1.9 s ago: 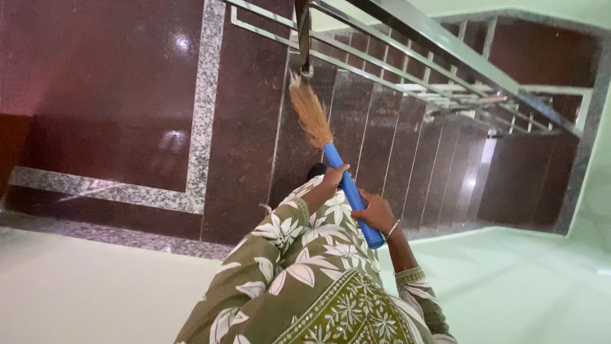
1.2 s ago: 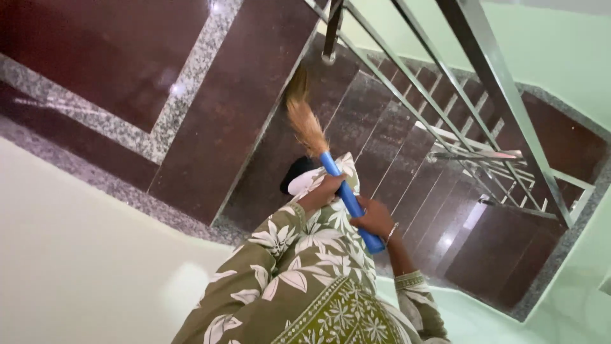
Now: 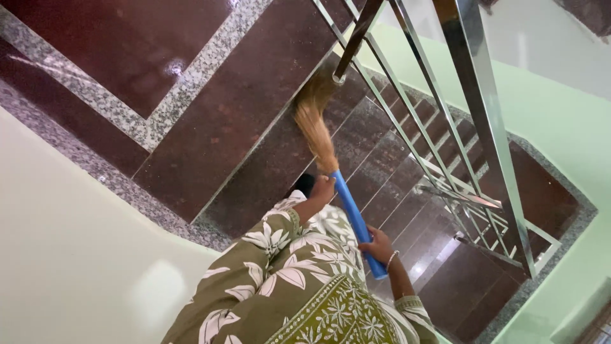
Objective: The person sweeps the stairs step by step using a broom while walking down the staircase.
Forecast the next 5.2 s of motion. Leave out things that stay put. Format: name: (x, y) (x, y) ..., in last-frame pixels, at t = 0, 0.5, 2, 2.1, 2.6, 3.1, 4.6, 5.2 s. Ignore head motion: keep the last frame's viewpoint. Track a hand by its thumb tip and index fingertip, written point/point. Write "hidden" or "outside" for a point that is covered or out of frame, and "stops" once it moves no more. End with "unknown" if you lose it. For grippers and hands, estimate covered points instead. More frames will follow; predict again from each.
grass broom with blue handle: (335, 173) (346, 177) (314, 177) (312, 178) (326, 194) (339, 169) (337, 184) (307, 182)
left hand: (336, 174)/(328, 175) (341, 164)/(333, 164) (335, 170)/(333, 175) (332, 174)/(330, 178) (346, 195)/(341, 197) (358, 169)/(359, 174) (354, 183)/(354, 188) (325, 178)/(324, 182)
right hand: (360, 247)/(362, 227) (368, 237)/(369, 245) (334, 237)/(338, 211) (331, 239)/(335, 213) (355, 267)/(357, 235) (348, 233)/(352, 230) (362, 265)/(367, 239) (329, 238)/(335, 226)

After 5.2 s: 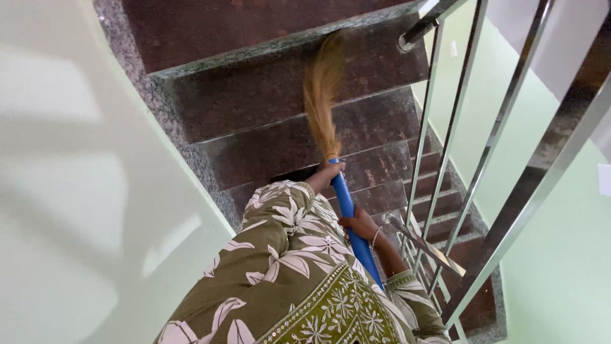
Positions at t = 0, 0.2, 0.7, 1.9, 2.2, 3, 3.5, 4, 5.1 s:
grass broom with blue handle: (333, 160) (321, 167) (311, 182) (341, 163) (328, 161) (323, 165) (326, 142) (319, 163) (338, 155)
left hand: (347, 163)/(344, 166) (336, 167)/(333, 172) (323, 181)/(321, 188) (356, 167)/(353, 173) (343, 163)/(338, 167) (339, 163)/(335, 168) (341, 138)/(339, 144) (333, 156)/(333, 164) (316, 134)/(294, 144)
right hand: (339, 221)/(345, 212) (334, 227)/(340, 214) (336, 236)/(336, 219) (348, 226)/(361, 209) (353, 219)/(360, 199) (375, 210)/(369, 184) (367, 186)/(360, 154) (368, 197)/(356, 171) (397, 196)/(381, 165)

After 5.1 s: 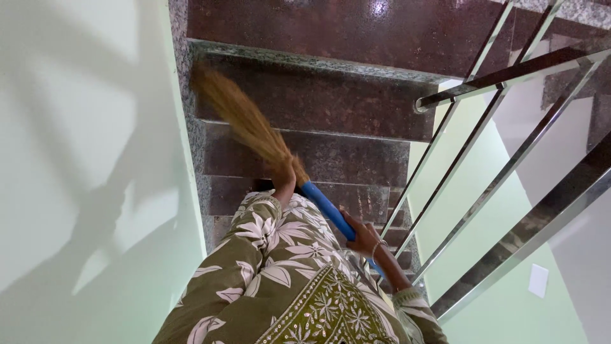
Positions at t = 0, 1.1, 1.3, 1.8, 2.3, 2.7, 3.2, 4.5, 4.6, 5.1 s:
grass broom with blue handle: (305, 183) (288, 181) (294, 191) (325, 197) (295, 185) (300, 198) (327, 210) (309, 184) (313, 180) (364, 194)
left hand: (290, 156)/(265, 157) (288, 167)/(290, 176) (301, 179)/(302, 189) (337, 195)/(326, 195) (315, 185)/(312, 191) (321, 197)/(318, 204) (338, 214)/(324, 207) (317, 172)/(314, 173) (321, 169)/(318, 172) (370, 191)/(365, 193)
right hand: (347, 243)/(342, 207) (332, 223)/(318, 196) (340, 237)/(324, 209) (375, 256)/(366, 223) (335, 239)/(324, 206) (347, 252)/(333, 221) (331, 281)/(344, 256) (339, 245)/(341, 216) (338, 242)/(344, 217) (361, 219)/(359, 209)

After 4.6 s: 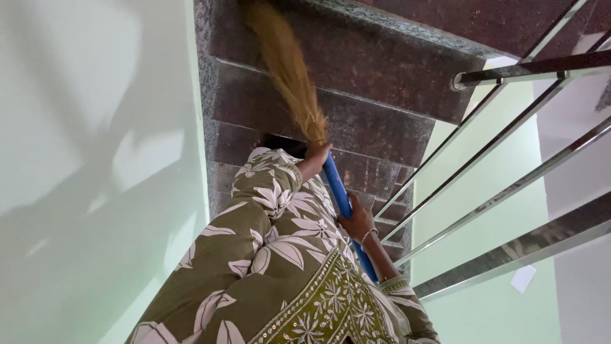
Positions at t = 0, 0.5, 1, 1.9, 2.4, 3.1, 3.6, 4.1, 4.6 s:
grass broom with blue handle: (323, 149) (375, 173) (367, 161) (363, 180) (423, 187) (382, 192) (423, 214) (420, 196) (417, 226)
left hand: (333, 139)/(330, 142) (382, 172)/(375, 172) (366, 164)/(359, 178) (372, 191)/(359, 200) (385, 189)/(378, 200) (381, 184)/(369, 188) (378, 186)/(372, 194) stops
right hand: (338, 217)/(349, 193) (367, 198)/(366, 188) (359, 175)/(360, 172) (354, 206)/(365, 195) (406, 204)/(415, 195) (373, 219)/(385, 200) (405, 228)/(414, 218) (402, 207)/(421, 203) (398, 248)/(420, 234)

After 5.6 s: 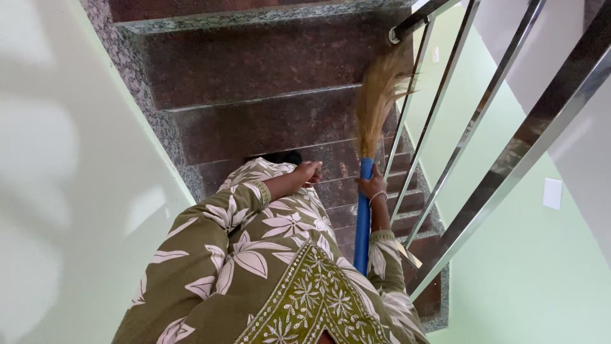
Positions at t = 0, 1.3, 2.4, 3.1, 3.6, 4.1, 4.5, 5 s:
grass broom with blue handle: (367, 160) (311, 170) (304, 156) (301, 159) (290, 153) (266, 145) (263, 144) (266, 150)
left hand: (320, 163)/(320, 170) (320, 164)/(318, 172) (308, 152)/(311, 164) (313, 160)/(313, 165) (300, 144)/(304, 152) (274, 131)/(280, 141) (271, 130)/(276, 144) (276, 134)/(278, 144)
right hand: (356, 179)/(375, 161) (310, 192)/(319, 166) (297, 178)/(311, 156) (295, 185)/(306, 162) (281, 170)/(293, 155) (266, 164)/(272, 142) (259, 163)/(266, 144) (263, 167)/(271, 151)

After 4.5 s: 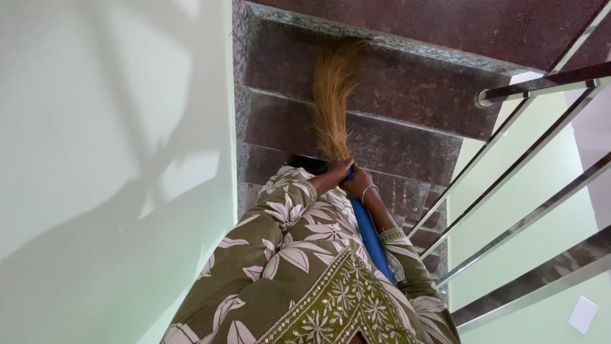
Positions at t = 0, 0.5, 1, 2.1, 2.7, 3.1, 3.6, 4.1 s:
grass broom with blue handle: (344, 164) (345, 171) (341, 172) (329, 166) (345, 178) (387, 244) (378, 255) (357, 215)
left hand: (355, 155)/(353, 167) (360, 161)/(355, 169) (353, 160)/(353, 167) (339, 154)/(342, 161) (352, 171)/(351, 178) (393, 244)/(386, 247) (386, 261)/(378, 263) (379, 226)/(376, 232)
right hand: (337, 182)/(347, 166) (339, 188)/(349, 174) (337, 194)/(350, 169) (328, 190)/(336, 166) (345, 209)/(356, 177) (375, 271)/(399, 251) (363, 269)/(368, 262) (343, 218)/(357, 214)

